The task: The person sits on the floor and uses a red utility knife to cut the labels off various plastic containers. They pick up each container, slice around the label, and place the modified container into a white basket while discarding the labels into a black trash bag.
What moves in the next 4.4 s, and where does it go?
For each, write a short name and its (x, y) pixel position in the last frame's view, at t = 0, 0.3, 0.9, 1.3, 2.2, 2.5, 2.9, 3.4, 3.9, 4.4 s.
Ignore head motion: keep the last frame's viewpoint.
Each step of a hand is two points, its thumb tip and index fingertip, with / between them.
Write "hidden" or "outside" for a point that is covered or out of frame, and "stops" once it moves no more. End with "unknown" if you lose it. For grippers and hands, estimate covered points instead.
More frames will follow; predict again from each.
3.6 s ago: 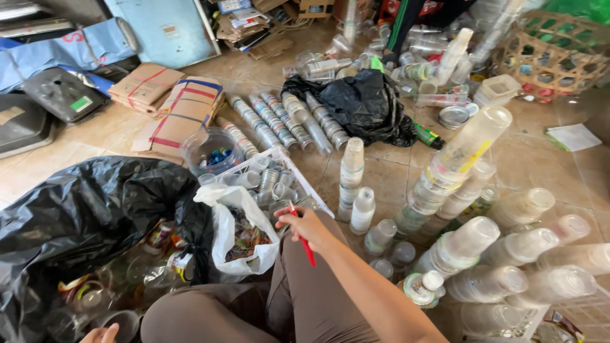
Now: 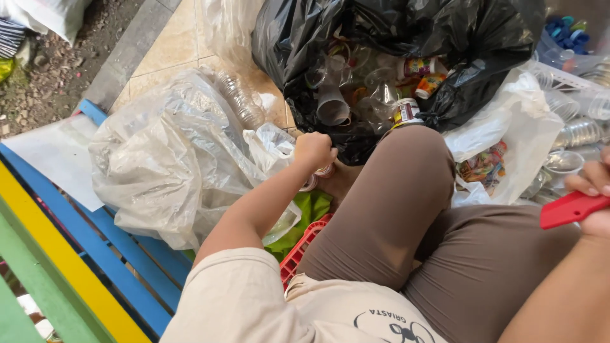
red utility knife: (575, 209) (559, 184) (558, 164) (581, 158) (605, 170) (603, 186) outside outside (591, 164) outside
green printed plastic cup: hidden hidden hidden hidden hidden hidden hidden (380, 102) (477, 34) (601, 78)
short stack of printed cups: (324, 169) (327, 178) (323, 163) (313, 153) stops
left hand: (332, 150)/(323, 150) (345, 170)/(332, 175) (330, 134)/(335, 138) (340, 142)/(343, 134) (339, 128)/(332, 112) (394, 111)/(391, 107) (395, 122)/(386, 125) (396, 103)/(367, 112) (466, 68)/(468, 54) (584, 103)/outside
right hand: outside (593, 141)/(594, 125) (591, 118)/(592, 106) outside/(609, 111) outside outside outside outside (587, 130)/(582, 115) (590, 88)/outside

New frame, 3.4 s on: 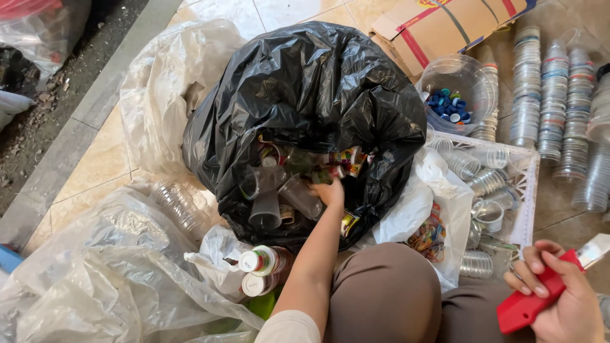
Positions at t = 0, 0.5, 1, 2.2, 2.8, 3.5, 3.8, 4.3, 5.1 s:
red utility knife: (545, 289) (515, 271) (529, 243) (537, 243) (591, 228) (548, 231) (550, 225) (528, 256) (524, 255)
green printed plastic cup: (319, 175) (386, 155) (500, 220) (493, 251) (498, 248) (474, 201) (470, 245) (445, 263) (438, 257)
left hand: (334, 175)/(310, 186) (386, 185)/(384, 174) (494, 243)/(525, 178) (497, 283)/(493, 237) (490, 273)/(511, 220) (467, 226)/(474, 172) (466, 277)/(478, 260) (433, 283)/(440, 284) (429, 277)/(433, 277)
right hand: (548, 257)/(543, 245) (502, 238)/(494, 220) (494, 218)/(513, 203) (499, 232)/(513, 227) (558, 209)/(554, 211) (528, 237)/(530, 224) (536, 238)/(541, 211) (513, 255)/(516, 235) (514, 249)/(518, 235)

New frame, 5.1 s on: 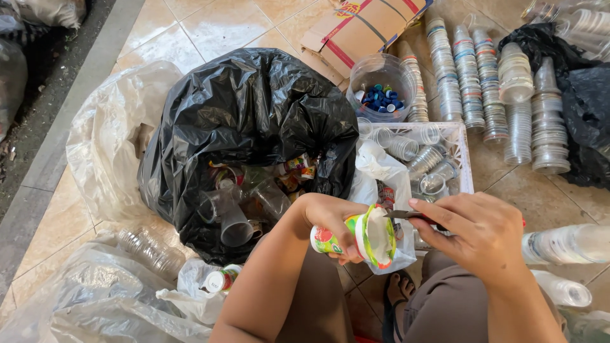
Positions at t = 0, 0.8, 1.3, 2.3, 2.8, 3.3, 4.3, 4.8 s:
red utility knife: (424, 218) (421, 226) (419, 227) (412, 217) (408, 221) (407, 220) (405, 207) (420, 207)
green printed plastic cup: (355, 237) (350, 238) (346, 236) (344, 229) (344, 227) (341, 225) (346, 221) (370, 215)
left hand: (348, 258)/(356, 257) (344, 257)/(348, 257) (340, 254)/(349, 252) (339, 249)/(344, 245) (338, 246)/(345, 245) (333, 244)/(347, 242) (351, 247)/(366, 229) (372, 246)/(391, 207)
right hand: (418, 215)/(415, 202) (410, 229)/(407, 214) (403, 230)/(400, 214) (401, 219)/(400, 205) (399, 225)/(396, 210) (400, 227)/(398, 209) (378, 220)/(395, 221) (398, 200)/(400, 211)

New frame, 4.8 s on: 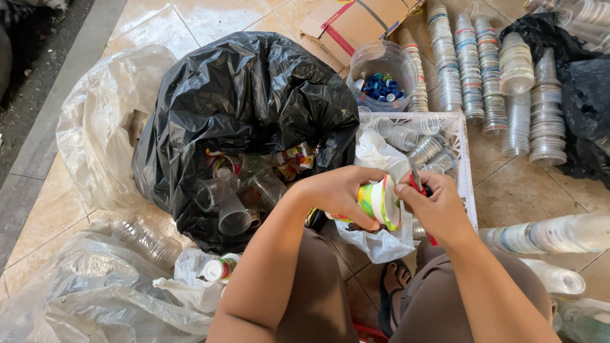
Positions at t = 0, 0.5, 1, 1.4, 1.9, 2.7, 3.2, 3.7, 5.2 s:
red utility knife: (420, 195) (453, 161) (430, 196) (420, 188) (415, 187) (436, 181) (424, 173) (418, 180) (435, 195)
green printed plastic cup: (370, 203) (368, 157) (203, 279) (223, 275) (227, 268) (216, 268) stops
orange printed plastic cup: hidden hidden hidden hidden hidden (302, 182) (296, 174) (385, 150) (380, 187)
left hand: (372, 233)/(391, 195) (385, 184)/(362, 129) (226, 285)/(199, 271) (229, 261)/(227, 263) (238, 241)/(220, 243) (310, 179)/(306, 179) (298, 183)/(292, 179) (396, 162)/(380, 124) (382, 206)/(390, 162)
right hand: (398, 188)/(400, 199) (433, 151)/(441, 162) (420, 211)/(425, 213) (414, 206)/(422, 201) (400, 195)/(419, 209) (420, 186)/(434, 186) (405, 185)/(409, 165) (406, 168)/(414, 156) (418, 193)/(430, 188)

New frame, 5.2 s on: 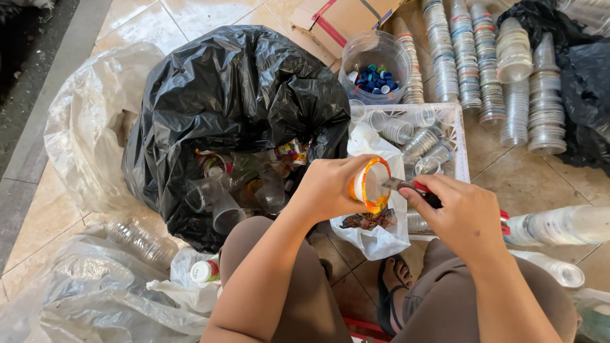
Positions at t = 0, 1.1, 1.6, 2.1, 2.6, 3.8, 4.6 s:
red utility knife: (424, 191) (410, 189) (414, 186) (416, 183) (415, 179) (441, 177) (443, 221)
orange printed plastic cup: (368, 185) (375, 174) (374, 163) (381, 163) (382, 155) (366, 142) (374, 161)
left hand: (370, 205)/(376, 160) (388, 186)/(381, 148) (381, 161)/(377, 137) (381, 155)/(384, 137) (377, 139)/(383, 126) (361, 153)/(364, 120) (390, 181)/(382, 135)
right hand: (406, 191)/(418, 185) (393, 187)/(403, 186) (397, 182)/(405, 184) (398, 182)/(409, 184) (398, 179)/(407, 187) (441, 150)/(442, 186) (392, 195)/(411, 209)

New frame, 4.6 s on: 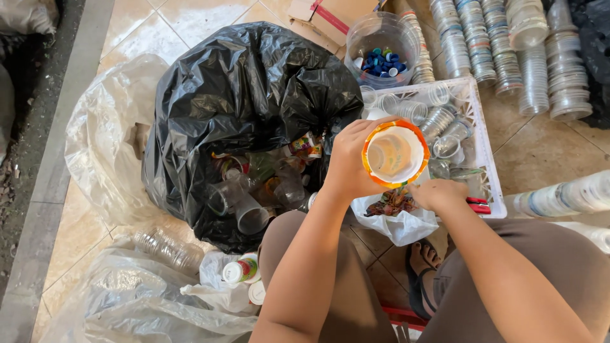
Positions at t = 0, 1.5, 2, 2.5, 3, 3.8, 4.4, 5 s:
red utility knife: (467, 204) (498, 160) (465, 156) (455, 163) (458, 162) (448, 161) (468, 153) (457, 155)
orange printed plastic cup: (394, 153) (427, 142) (393, 122) (390, 121) (393, 122) (385, 121) (404, 120) (398, 127)
left hand: (412, 172)/(399, 125) (391, 135)/(407, 128) (404, 138)/(406, 121) (406, 126)/(395, 109) (400, 124)/(384, 103) (389, 115)/(362, 105) (411, 126)/(405, 111) (413, 131)/(379, 109)
right hand: (410, 183)/(430, 195) (466, 153)/(468, 145) (450, 158)/(466, 169) (444, 167)/(463, 181) (447, 170)/(463, 181) (445, 163)/(461, 175) (453, 159)/(467, 172) (442, 161)/(444, 164)

